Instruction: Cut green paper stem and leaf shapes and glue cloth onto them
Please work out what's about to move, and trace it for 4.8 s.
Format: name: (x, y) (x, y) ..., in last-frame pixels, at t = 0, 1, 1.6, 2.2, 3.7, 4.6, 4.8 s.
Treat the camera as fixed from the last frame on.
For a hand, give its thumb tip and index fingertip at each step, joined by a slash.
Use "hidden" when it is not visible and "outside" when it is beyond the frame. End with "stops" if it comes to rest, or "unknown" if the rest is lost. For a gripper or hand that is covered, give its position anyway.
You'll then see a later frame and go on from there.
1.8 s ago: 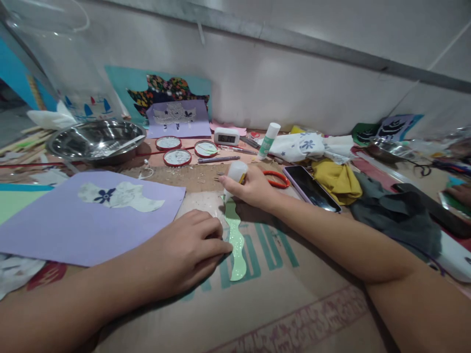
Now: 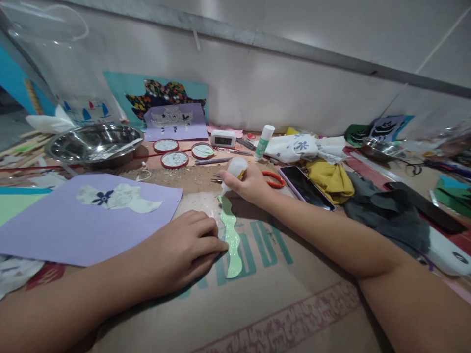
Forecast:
small glue bottle with yellow label: (235, 171) (233, 174) (234, 173) (239, 127) (225, 143) stops
wavy green paper cutout: (232, 236) (232, 236) (232, 236) (230, 236) (229, 228) (220, 218) (222, 218)
white cloth with blue flowers: (293, 148) (293, 148) (293, 148) (293, 148) (288, 149) (345, 117) (323, 148)
left hand: (217, 251)/(229, 253) (217, 251)/(229, 253) (218, 250)/(230, 252) (217, 251)/(229, 254) (217, 239)/(228, 242) (214, 236)/(213, 223) (215, 236)/(214, 218)
right hand: (218, 172)/(232, 180) (217, 179)/(234, 185) (217, 178)/(233, 183) (227, 142)/(224, 114) (311, 130)/(316, 130) (398, 97)/(395, 83) (328, 145)/(323, 141)

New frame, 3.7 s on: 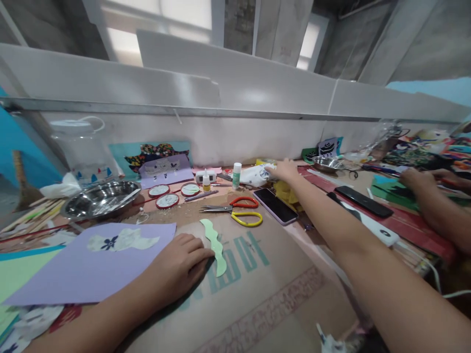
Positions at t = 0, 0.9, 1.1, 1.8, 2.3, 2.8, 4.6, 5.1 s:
wavy green paper cutout: (215, 245) (207, 239) (209, 239) (212, 246) stops
white cloth with blue flowers: (257, 176) (277, 154) (270, 174) (275, 209) (270, 218) (261, 204) (229, 176) (265, 188)
left hand: (206, 255)/(216, 257) (204, 255)/(202, 244) (205, 255)/(203, 240) (203, 225)/(208, 218) (255, 200)/(250, 193) (240, 184)/(241, 185) (220, 131)/(221, 132) (236, 152)/(228, 156)
right hand: (266, 161)/(271, 160) (296, 142)/(292, 135) (270, 172)/(267, 170) (262, 195)/(260, 194) (248, 193)/(247, 195) (269, 182)/(272, 185) (254, 209)/(250, 192) (313, 215)/(313, 216)

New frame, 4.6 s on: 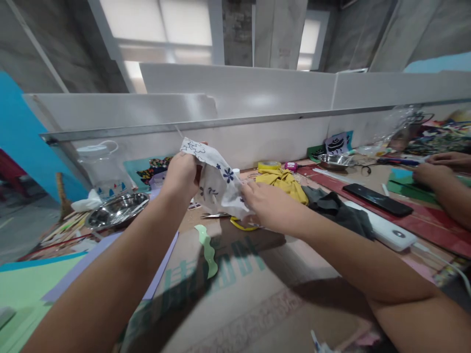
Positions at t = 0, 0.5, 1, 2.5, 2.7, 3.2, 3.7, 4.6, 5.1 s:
white cloth with blue flowers: (219, 183) (248, 194) (260, 232) (260, 247) (259, 246) (255, 251) (258, 247) (245, 246) (244, 254)
left hand: (206, 144)/(209, 144) (223, 161)/(218, 165) (238, 165)/(241, 158) (224, 214)/(232, 215) (213, 205)/(218, 208) (216, 218)/(217, 223) (179, 204)/(179, 209) (233, 295)/(234, 281) (230, 310)/(232, 306)
right hand: (247, 213)/(243, 198) (285, 218)/(290, 219) (244, 180)/(240, 170) (232, 204)/(235, 206) (229, 206)/(234, 208) (225, 219)/(230, 221) (230, 212)/(234, 214) (219, 212)/(225, 215) (218, 203)/(221, 206)

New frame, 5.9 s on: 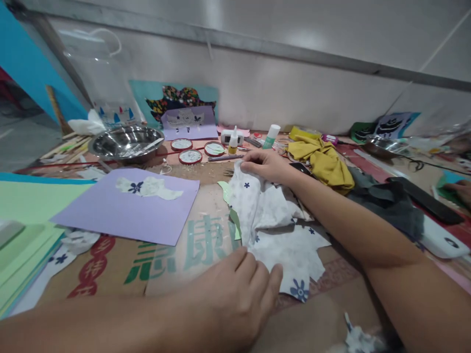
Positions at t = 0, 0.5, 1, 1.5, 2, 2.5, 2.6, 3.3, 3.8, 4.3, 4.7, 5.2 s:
white cloth with blue flowers: (274, 226) (276, 230) (275, 230) (272, 228) (268, 228) (268, 230) (269, 230) (270, 239) (271, 237) (269, 237) (272, 234) (274, 234)
left hand: (265, 295)/(278, 269) (270, 303)/(270, 290) (269, 307)/(283, 288) (274, 291)/(284, 259) (273, 291)/(283, 266) (276, 299)/(281, 288) (274, 298)/(280, 288) (232, 204)/(245, 195) (227, 208)/(240, 196) (216, 190)/(227, 191) (231, 211)/(239, 196) (231, 211)/(240, 197)
right hand: (239, 166)/(244, 171) (242, 162)/(247, 167) (239, 162)/(240, 167) (231, 170)/(232, 172) (222, 177)/(223, 177) (222, 175)/(219, 169) (225, 180)/(216, 178) (249, 239)/(226, 217) (268, 257)/(234, 248) (263, 246)/(235, 228) stops

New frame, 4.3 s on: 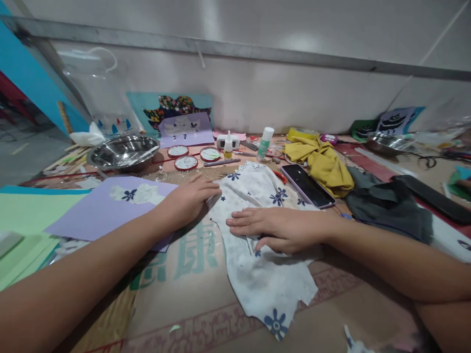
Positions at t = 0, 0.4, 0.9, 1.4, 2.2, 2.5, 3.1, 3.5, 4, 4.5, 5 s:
left hand: (210, 196)/(221, 196) (225, 216)/(233, 200) (224, 216)/(235, 202) (219, 206)/(224, 190) (219, 206)/(223, 189) (219, 206)/(224, 189) (216, 201)/(222, 188) (201, 192)/(206, 198) (202, 181)/(209, 180) (207, 183)/(214, 181) (205, 185)/(213, 186)
right hand: (254, 252)/(228, 234) (256, 250)/(228, 234) (257, 251)/(227, 234) (258, 275)/(231, 257) (245, 268)/(221, 229) (259, 296)/(225, 252) (245, 271)/(224, 231) stops

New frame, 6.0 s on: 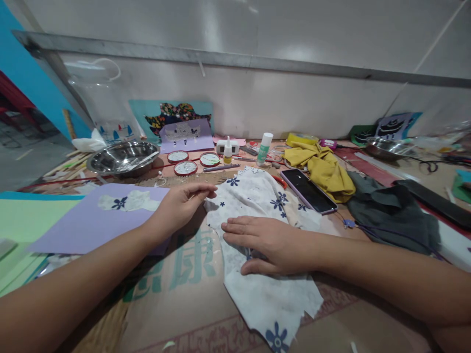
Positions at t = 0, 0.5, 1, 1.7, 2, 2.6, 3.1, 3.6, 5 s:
left hand: (211, 190)/(216, 189) (214, 190)/(217, 186) (214, 187)/(215, 187) (219, 190)/(218, 189) (218, 193)/(217, 189) (210, 190)/(212, 188) (210, 188)/(214, 189) (205, 182)/(204, 176) (229, 233)/(236, 210)

